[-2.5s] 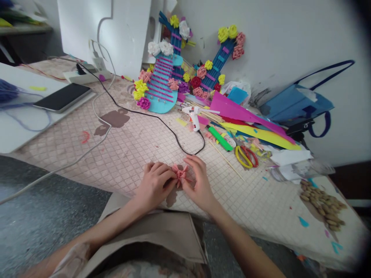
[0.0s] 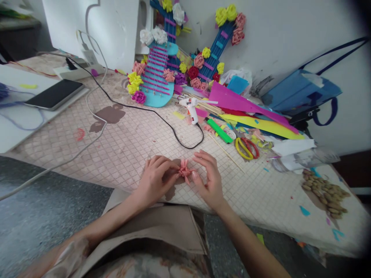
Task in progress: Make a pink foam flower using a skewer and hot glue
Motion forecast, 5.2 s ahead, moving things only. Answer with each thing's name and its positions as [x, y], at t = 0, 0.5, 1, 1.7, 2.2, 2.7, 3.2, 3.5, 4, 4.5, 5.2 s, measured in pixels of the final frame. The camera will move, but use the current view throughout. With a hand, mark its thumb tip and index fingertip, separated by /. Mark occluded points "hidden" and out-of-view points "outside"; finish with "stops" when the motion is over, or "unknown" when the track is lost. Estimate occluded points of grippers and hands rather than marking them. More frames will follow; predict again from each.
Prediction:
pink foam flower: [184, 171] [180, 172] [185, 171] [183, 172] [184, 170] [182, 171] [184, 171] [182, 171] [183, 170] [179, 167] [171, 156]
left hand: [178, 173]/[179, 171] [176, 169]/[181, 168] [183, 171]/[187, 165] [179, 164]/[179, 154] [182, 165]/[184, 158] [181, 170]/[182, 168] [189, 175]/[183, 172] [169, 154]/[165, 156] [175, 172]/[171, 170] [170, 167]/[169, 169] [154, 149]/[151, 149]
right hand: [196, 172]/[194, 159] [182, 166]/[180, 168] [196, 164]/[195, 172] [187, 162]/[183, 165] [193, 152]/[189, 158] [186, 162]/[185, 171] [200, 149]/[201, 159] [222, 137]/[222, 147] [219, 118]/[216, 127] [199, 130]/[197, 134] [221, 133]/[222, 134]

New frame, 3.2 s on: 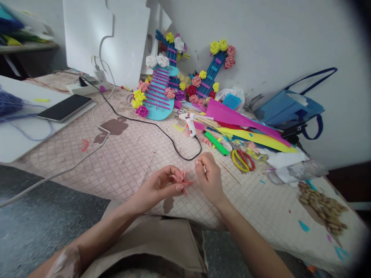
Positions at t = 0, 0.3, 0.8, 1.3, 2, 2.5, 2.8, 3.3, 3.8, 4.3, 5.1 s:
pink foam flower: [183, 182] [181, 182] [182, 182] [178, 178] [171, 168] stops
wooden skewer: [226, 168] [226, 168] [226, 168] [226, 168] [226, 168] [219, 158] [225, 154] [184, 166] [185, 167] [192, 166] [196, 165]
left hand: [187, 187]/[182, 183] [169, 166]/[165, 168] [174, 184]/[170, 181] [170, 178]/[169, 180] [155, 160]/[152, 160] [154, 159]/[153, 163] [158, 165]/[158, 165] [162, 172]/[162, 174] [160, 167]/[161, 166] [171, 178]/[167, 177] [170, 156]/[167, 163]
right hand: [198, 161]/[199, 170] [219, 150]/[219, 159] [215, 133]/[213, 140] [197, 142]/[196, 146] [218, 146]/[219, 147] [218, 157]/[219, 159] [219, 150]/[218, 150] [180, 168]/[179, 168] [182, 168]/[181, 168] [185, 165]/[187, 169] [189, 166]/[194, 173]

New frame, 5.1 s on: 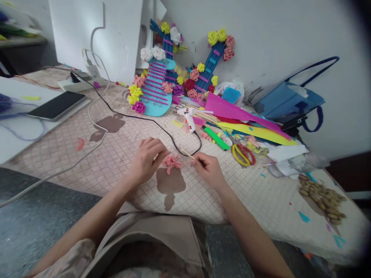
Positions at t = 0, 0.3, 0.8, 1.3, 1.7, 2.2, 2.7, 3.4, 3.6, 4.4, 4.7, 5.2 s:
wooden skewer: [196, 161] [197, 156] [188, 161] [184, 164] stops
left hand: [169, 152]/[166, 159] [164, 157]/[159, 158] [163, 168]/[164, 168] [165, 169]/[166, 167] [162, 167]/[161, 166] [161, 168]/[162, 166] [171, 171]/[171, 170] stops
right hand: [189, 161]/[194, 169] [190, 157]/[192, 161] [181, 165]/[180, 164] [179, 166]/[177, 168] [178, 168]/[177, 171] [182, 169]/[181, 169] [182, 171]/[180, 170] [179, 171]/[176, 169] [178, 171]/[176, 169] [178, 170]/[174, 169] [177, 171]/[174, 169] [181, 170]/[173, 169]

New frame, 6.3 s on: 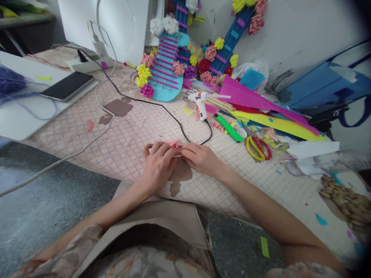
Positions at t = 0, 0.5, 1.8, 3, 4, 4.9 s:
wooden skewer: [191, 155] [191, 151] [193, 158] [199, 164] [200, 163] [199, 161]
left hand: [176, 156]/[179, 155] [170, 153]/[170, 148] [169, 161]/[170, 164] [173, 163]/[173, 163] [176, 163]/[176, 163] [176, 162]/[176, 162]
right hand: [185, 156]/[179, 155] [185, 153]/[184, 153] [186, 159]/[185, 160] [182, 164]/[181, 163] stops

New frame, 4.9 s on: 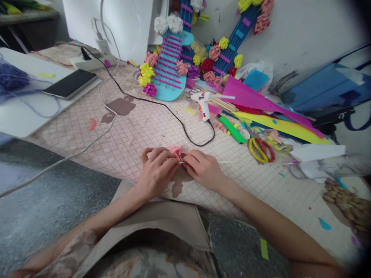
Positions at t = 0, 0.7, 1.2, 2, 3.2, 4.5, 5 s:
wooden skewer: [202, 162] [201, 160] [200, 161] [200, 161] [199, 161] [197, 156] [195, 156]
left hand: [179, 163]/[179, 163] [177, 161]/[177, 163] [177, 162]/[176, 163] [176, 163]/[178, 163] [173, 164]/[174, 164] [173, 164]/[172, 167] [173, 163]/[171, 167]
right hand: [186, 164]/[182, 161] [183, 165]/[179, 163] [182, 164]/[179, 162] [181, 165]/[178, 162] [179, 166]/[177, 163] [177, 169]/[181, 172] [175, 169]/[180, 170]

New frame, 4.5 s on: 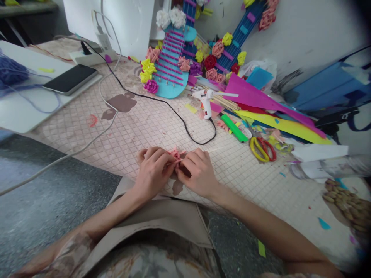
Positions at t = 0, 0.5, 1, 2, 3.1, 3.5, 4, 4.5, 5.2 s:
wooden skewer: [198, 154] [197, 155] [197, 157] [196, 161] [196, 161] [197, 163] [229, 153] [242, 141] [254, 150]
right hand: [178, 167]/[182, 170] [176, 167]/[182, 168] [178, 167]/[180, 170] [178, 166]/[178, 166] [178, 166]/[177, 168] [187, 165]/[187, 166] [226, 156]/[224, 156] [237, 140]/[237, 139] [203, 110]/[207, 107]

